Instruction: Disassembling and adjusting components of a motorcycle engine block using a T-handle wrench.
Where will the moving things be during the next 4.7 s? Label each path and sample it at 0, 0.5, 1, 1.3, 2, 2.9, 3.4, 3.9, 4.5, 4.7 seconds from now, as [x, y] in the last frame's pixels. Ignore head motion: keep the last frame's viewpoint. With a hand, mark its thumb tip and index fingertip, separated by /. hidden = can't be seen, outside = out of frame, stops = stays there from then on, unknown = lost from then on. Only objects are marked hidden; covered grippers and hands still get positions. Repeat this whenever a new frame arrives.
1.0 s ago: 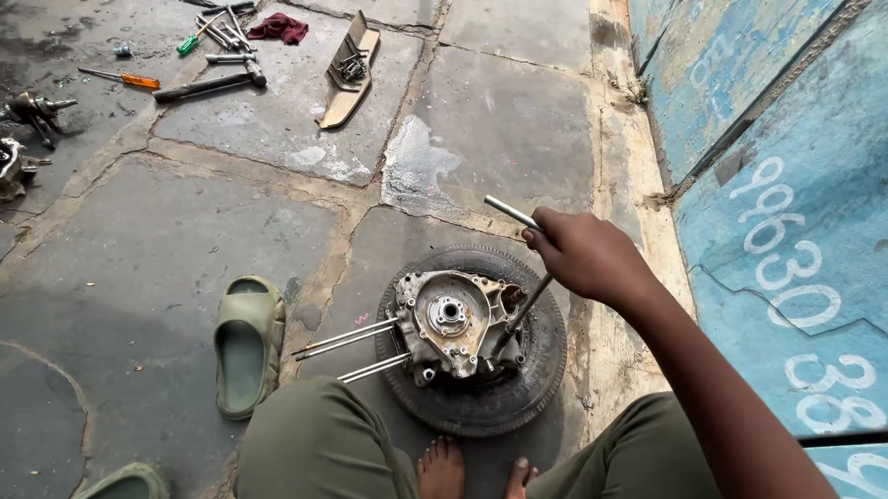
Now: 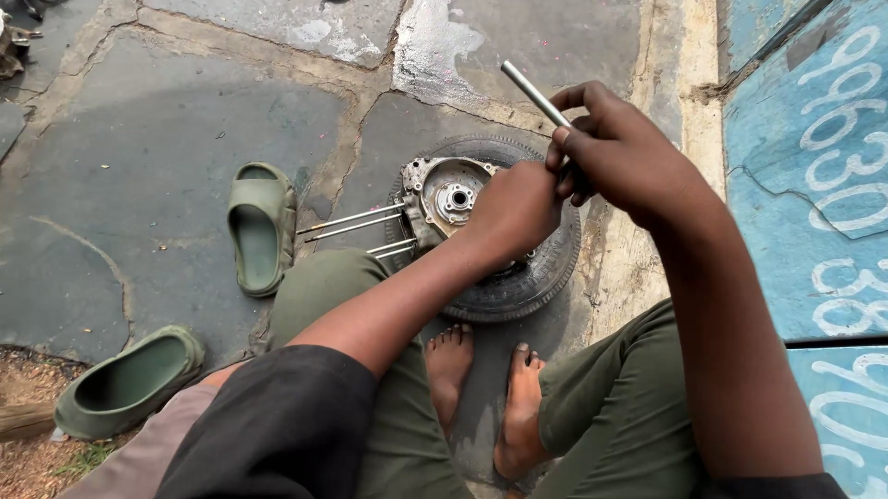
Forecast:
steel T-handle wrench: [558, 128] [587, 170] [583, 153] [578, 162] [567, 149] [714, 71] [788, 32] [723, 100] [646, 180] [584, 210]
small black rubber tire: [486, 233] [486, 233] [486, 233] [486, 233] [486, 233] [478, 221] [584, 112] stops
left hand: [556, 197]/[555, 196] [565, 201]/[558, 199] [577, 191]/[563, 178] [559, 196]/[555, 186] [546, 172]/[554, 155] [488, 240]/[472, 226] [494, 324]/[451, 298] [495, 343]/[488, 330] [476, 329]/[477, 325] [472, 322]/[472, 316]
right hand: [555, 135]/[547, 113] [582, 180]/[559, 153] [572, 169]/[574, 150] [572, 181]/[566, 154] [562, 170]/[553, 154] unknown

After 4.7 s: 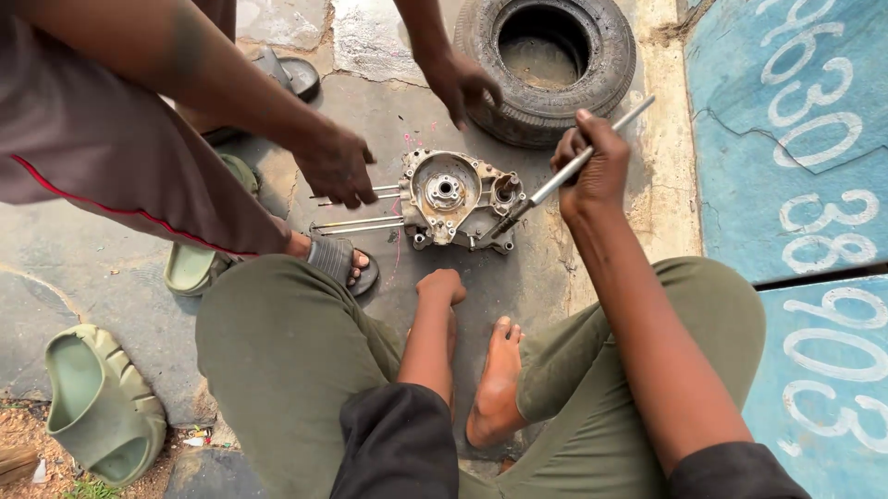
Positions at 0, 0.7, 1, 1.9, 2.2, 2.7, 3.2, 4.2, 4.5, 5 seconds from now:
steel T-handle wrench: [562, 177] [534, 183] [535, 182] [519, 161] [506, 163] [514, 153] [524, 147] [512, 180] [510, 194] [524, 173]
left hand: [452, 293]/[452, 286] [460, 290]/[454, 285] [460, 292]/[453, 287] [493, 227]/[482, 216] [509, 212]/[495, 205] [502, 204]/[500, 199] [505, 205]/[506, 198] [514, 216]/[512, 212] [513, 228]/[513, 223] [511, 210]/[516, 206]
right hand: [581, 112]/[592, 146] [537, 124]/[550, 162] [538, 123]/[550, 163] [546, 127]/[526, 150] [502, 156]/[487, 152] [518, 154]/[522, 111] [533, 154]/[541, 126] [513, 194]/[526, 173] [515, 208]/[530, 189] [532, 182]/[538, 161]

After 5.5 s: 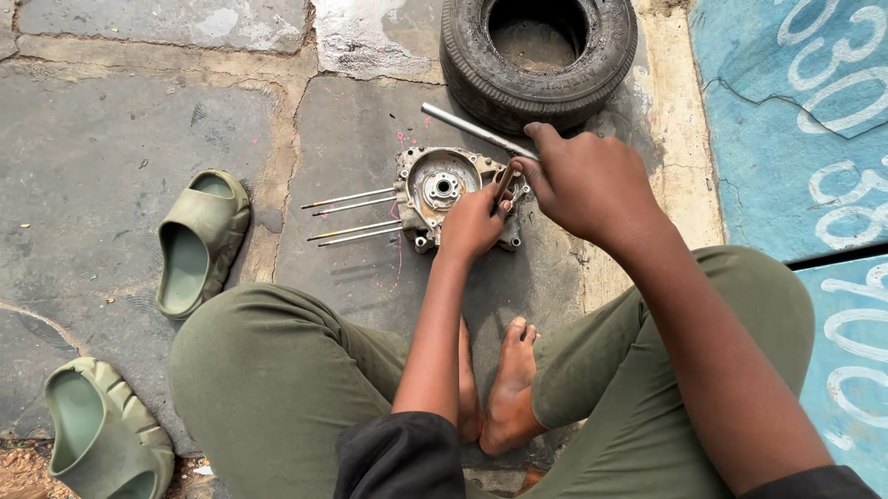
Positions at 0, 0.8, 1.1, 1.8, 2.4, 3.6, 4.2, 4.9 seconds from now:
steel T-handle wrench: [511, 161] [528, 160] [529, 154] [515, 157] [513, 165] [517, 162] [523, 150] [545, 164]
left hand: [508, 205]/[507, 197] [511, 201]/[500, 201] [508, 202]/[506, 196] [501, 202]/[504, 190] [496, 210]/[505, 194] stops
right hand: [520, 164]/[534, 137] [541, 173]/[515, 141] [532, 165]/[543, 123] [545, 161]/[516, 152] [528, 181]/[533, 146] [532, 176]/[527, 123] [551, 144]/[501, 120] [572, 144]/[535, 109]

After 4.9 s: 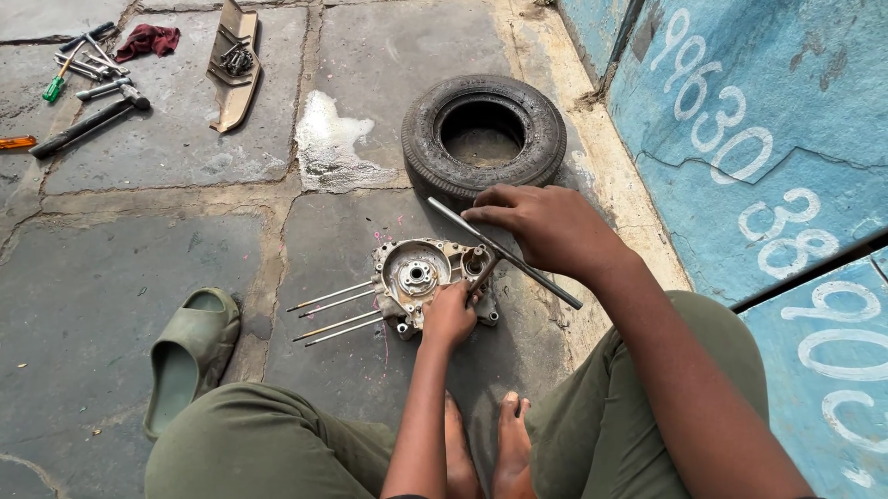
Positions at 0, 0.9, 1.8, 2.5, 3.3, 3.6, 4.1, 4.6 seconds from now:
steel T-handle wrench: [497, 252] [470, 262] [472, 269] [479, 277] [466, 274] [455, 279] stops
left hand: [470, 303]/[475, 297] [467, 303]/[472, 294] [468, 300]/[463, 292] [438, 330]/[432, 303] [437, 331]/[413, 302] [438, 330]/[418, 306] [430, 332]/[423, 318] [436, 344]/[421, 312]
right hand: [501, 233]/[466, 212] [483, 274]/[454, 245] [424, 248]/[451, 250] [428, 256]/[462, 258] [431, 239]/[461, 254] [430, 232]/[456, 250] [431, 227]/[457, 250] [430, 236]/[460, 252]

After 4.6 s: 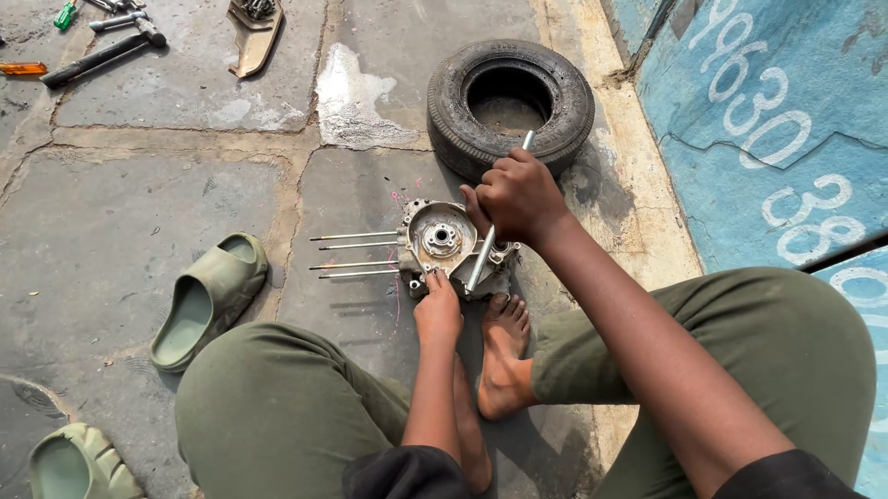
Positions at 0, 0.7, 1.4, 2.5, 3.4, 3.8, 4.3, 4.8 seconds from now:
steel T-handle wrench: [491, 233] [475, 234] [482, 240] [496, 218] [492, 220] [500, 220] [500, 207] [492, 204]
metal engine crankcase with four studs: [451, 248] [446, 248] [458, 251] [480, 246] stops
left hand: [448, 307]/[436, 275] [454, 312]/[437, 282] [410, 234]/[421, 230] [416, 213]/[418, 200] [414, 207]/[417, 204] [441, 204]/[450, 196] [421, 196]/[431, 183] [413, 186]/[427, 176]
right hand: [467, 191]/[494, 209] [467, 182]/[489, 208] [482, 181]/[499, 212] [493, 237]/[524, 211] [474, 214]/[518, 216] [495, 202]/[533, 213] [489, 219]/[526, 203] [474, 222]/[524, 211]

